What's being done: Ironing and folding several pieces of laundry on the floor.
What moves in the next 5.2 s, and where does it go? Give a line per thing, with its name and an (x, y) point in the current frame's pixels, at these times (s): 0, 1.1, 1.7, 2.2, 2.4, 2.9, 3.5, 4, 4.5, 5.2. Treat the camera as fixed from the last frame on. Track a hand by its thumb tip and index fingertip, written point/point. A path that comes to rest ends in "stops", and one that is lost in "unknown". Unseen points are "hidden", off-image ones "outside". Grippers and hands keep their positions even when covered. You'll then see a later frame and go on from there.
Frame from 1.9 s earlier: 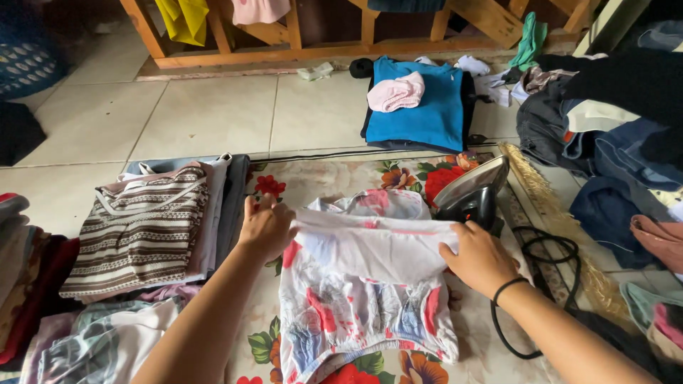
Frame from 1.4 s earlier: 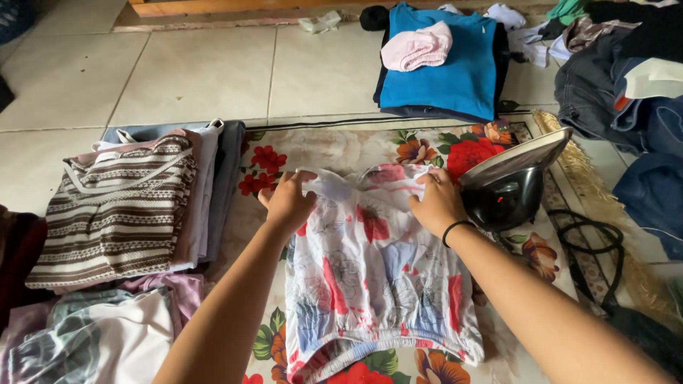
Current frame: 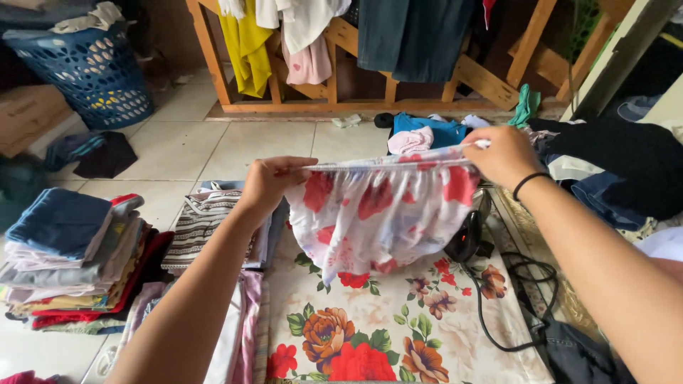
white floral top: (379, 213) (374, 189) (376, 284) (373, 292) (373, 292) (373, 292) (373, 292) (373, 292) (372, 266) (363, 262)
black clothes iron: (470, 229) (470, 229) (470, 229) (465, 226) (430, 243) (386, 263) (418, 269) (420, 279) (356, 298) (343, 300)
left hand: (306, 176)/(312, 161) (313, 222)/(310, 216) (336, 364)/(338, 357) (315, 288)/(306, 280) (311, 281)/(304, 270) (351, 273)/(343, 257) (350, 272)/(340, 252) (342, 272)/(331, 254) (303, 265)/(305, 251) (298, 260)/(302, 242)
right hand: (464, 153)/(466, 149) (450, 202)/(440, 197) (449, 326)/(455, 325) (461, 243)/(479, 244) (434, 225)/(453, 236) (381, 242)/(398, 248) (415, 250)/(433, 256) (417, 257)/(435, 263) (351, 277)/(372, 280) (339, 282)/(358, 278)

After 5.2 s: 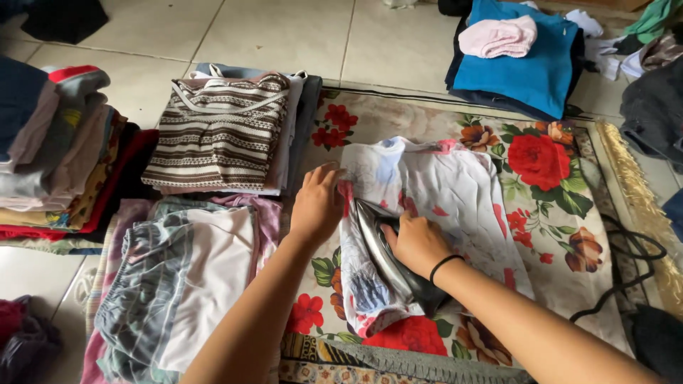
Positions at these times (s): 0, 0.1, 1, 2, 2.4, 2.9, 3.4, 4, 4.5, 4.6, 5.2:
white floral top: (432, 213) (452, 237) (452, 237) (452, 237) (452, 237) (452, 237) (437, 240) (518, 271) outside (464, 367) (419, 260)
black clothes iron: (393, 256) (393, 228) (468, 281) (502, 228) (555, 162) (575, 188) (580, 191) stops
left hand: (336, 194)/(343, 171) (340, 204)/(347, 179) (367, 220)/(372, 196) (394, 243)/(381, 210) (410, 233)/(397, 197) (397, 287)/(395, 254) (361, 314)/(380, 303) (376, 253)/(394, 247) (329, 145)/(347, 150) (323, 162)/(337, 168) (345, 143)/(340, 142)
right hand: (385, 228)/(408, 224) (383, 201)/(405, 201) (456, 271)/(475, 262) (495, 194)/(514, 205) (566, 178)/(581, 174) (585, 216)/(613, 216) (504, 327)/(486, 306) (630, 247)/(634, 228) outside outside (525, 162)/(527, 153)

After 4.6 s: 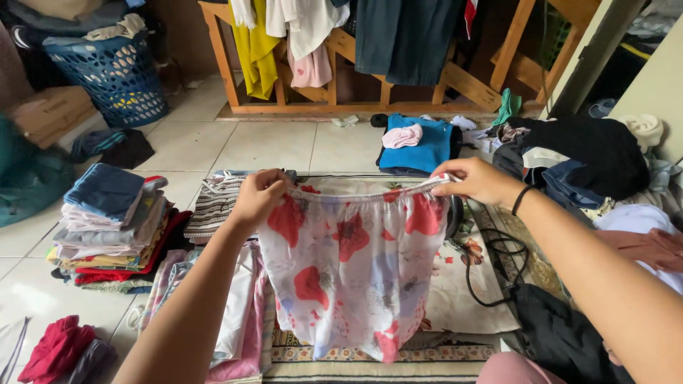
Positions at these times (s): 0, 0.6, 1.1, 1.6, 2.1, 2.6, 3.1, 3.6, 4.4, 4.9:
white floral top: (352, 267) (352, 256) (349, 253) (348, 253) (347, 249) (347, 249) (347, 249) (337, 236) (350, 258) (350, 258)
black clothes iron: (455, 219) (455, 219) (455, 219) (455, 219) (455, 219) (428, 203) (329, 246) (318, 275) (345, 254) (364, 232)
left hand: (282, 185)/(289, 189) (303, 196)/(302, 197) (332, 254)/(324, 230) (308, 280)/(285, 273) (297, 285)/(280, 281) (300, 283)/(283, 274) (291, 247)/(286, 234) (273, 243)/(271, 230) (293, 239)/(294, 227) (328, 265)/(320, 246)
right hand: (437, 192)/(432, 184) (402, 193)/(406, 190) (371, 252)/(370, 231) (401, 284)/(414, 270) (445, 250)/(469, 240) (433, 205)/(450, 206) (323, 228)/(341, 222) (316, 265)/(332, 258) (340, 245)/(354, 239) (358, 221)/(372, 220)

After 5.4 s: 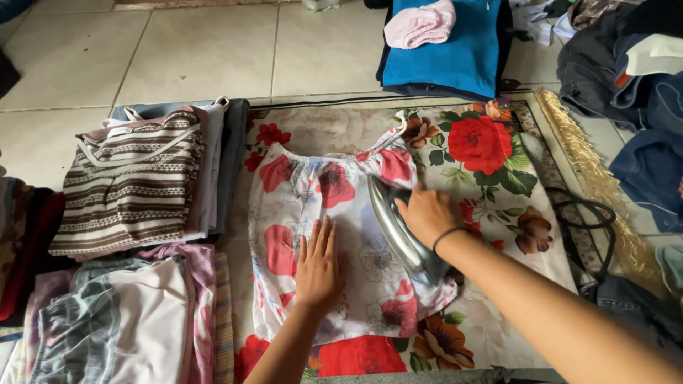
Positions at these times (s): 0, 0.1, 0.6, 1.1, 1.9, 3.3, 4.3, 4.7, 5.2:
white floral top: (347, 245) (347, 245) (347, 245) (347, 245) (347, 245) (350, 217) (379, 257) (375, 263) (358, 261)
black clothes iron: (406, 229) (406, 207) (435, 221) (480, 255) (484, 154) (497, 159) stops
left hand: (346, 254)/(331, 223) (350, 255)/(335, 223) (350, 260)/(339, 230) (381, 292)/(371, 251) (318, 244)/(305, 218) (274, 186)/(283, 190) (298, 246)/(272, 249) (291, 241)/(272, 231) (302, 234)/(308, 231)
right hand: (397, 201)/(421, 198) (399, 184)/(420, 181) (424, 194)/(446, 193) (469, 230)/(494, 228) (477, 185)/(504, 186) (405, 167)/(401, 168) (449, 242)/(471, 233) (435, 229)/(461, 226) (400, 222)/(401, 207)

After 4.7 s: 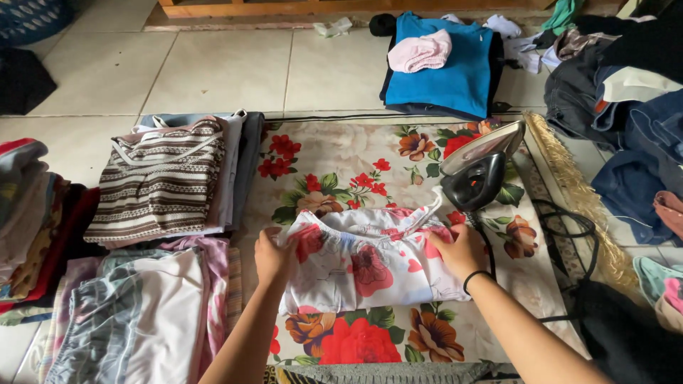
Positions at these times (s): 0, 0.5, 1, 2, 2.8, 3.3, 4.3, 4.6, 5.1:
white floral top: (371, 265) (356, 259) (331, 260) (322, 269) (338, 268) (354, 266) stops
black clothes iron: (480, 171) (480, 171) (480, 171) (480, 171) (480, 171) (480, 171) (384, 257) (330, 270) (336, 288)
left hand: (294, 241)/(277, 231) (306, 232)/(311, 231) (295, 251)/(283, 243) (282, 254)/(250, 252) (320, 314)/(281, 270) (354, 268)/(335, 237) (268, 262)/(243, 239) (254, 270)/(236, 250) (262, 279)/(245, 258)
right hand: (428, 235)/(452, 233) (395, 222)/(396, 211) (283, 315)/(272, 280) (359, 240)/(381, 237) (362, 286)/(365, 243) (361, 278)/(358, 240) (375, 231)/(399, 227) (316, 244)/(335, 232) (326, 271)/(344, 257)

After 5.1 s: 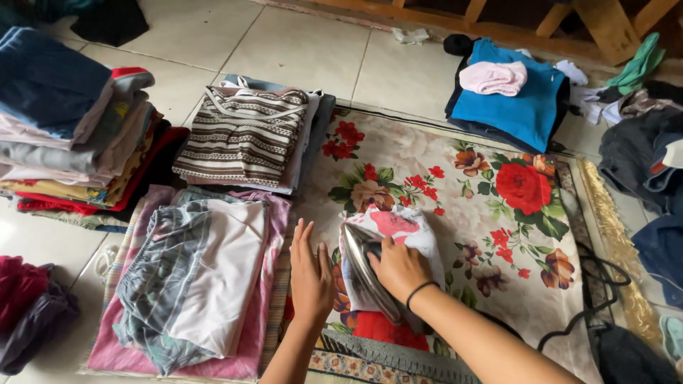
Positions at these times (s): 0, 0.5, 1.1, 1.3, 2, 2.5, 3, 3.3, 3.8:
white floral top: (395, 256) (395, 256) (395, 256) (395, 256) (387, 260) (394, 268) (205, 244) (186, 253) (186, 253)
black clothes iron: (376, 273) (427, 270) (495, 250) (530, 189) (523, 218) stops
left hand: (322, 245)/(310, 223) (377, 252)/(367, 227) (407, 265)/(404, 230) (414, 239)/(403, 207) (336, 268)/(325, 256) (369, 265)/(370, 267) (172, 240)/(180, 231) (208, 259)/(188, 221) (281, 260)/(274, 223)
right hand: (369, 255)/(387, 248) (424, 256)/(443, 247) (493, 229)/(507, 236) (533, 204)/(544, 208) (435, 263)/(452, 259) (417, 265)/(412, 256) (249, 252)/(257, 240) (222, 278)/(212, 234) (337, 297)/(347, 254)

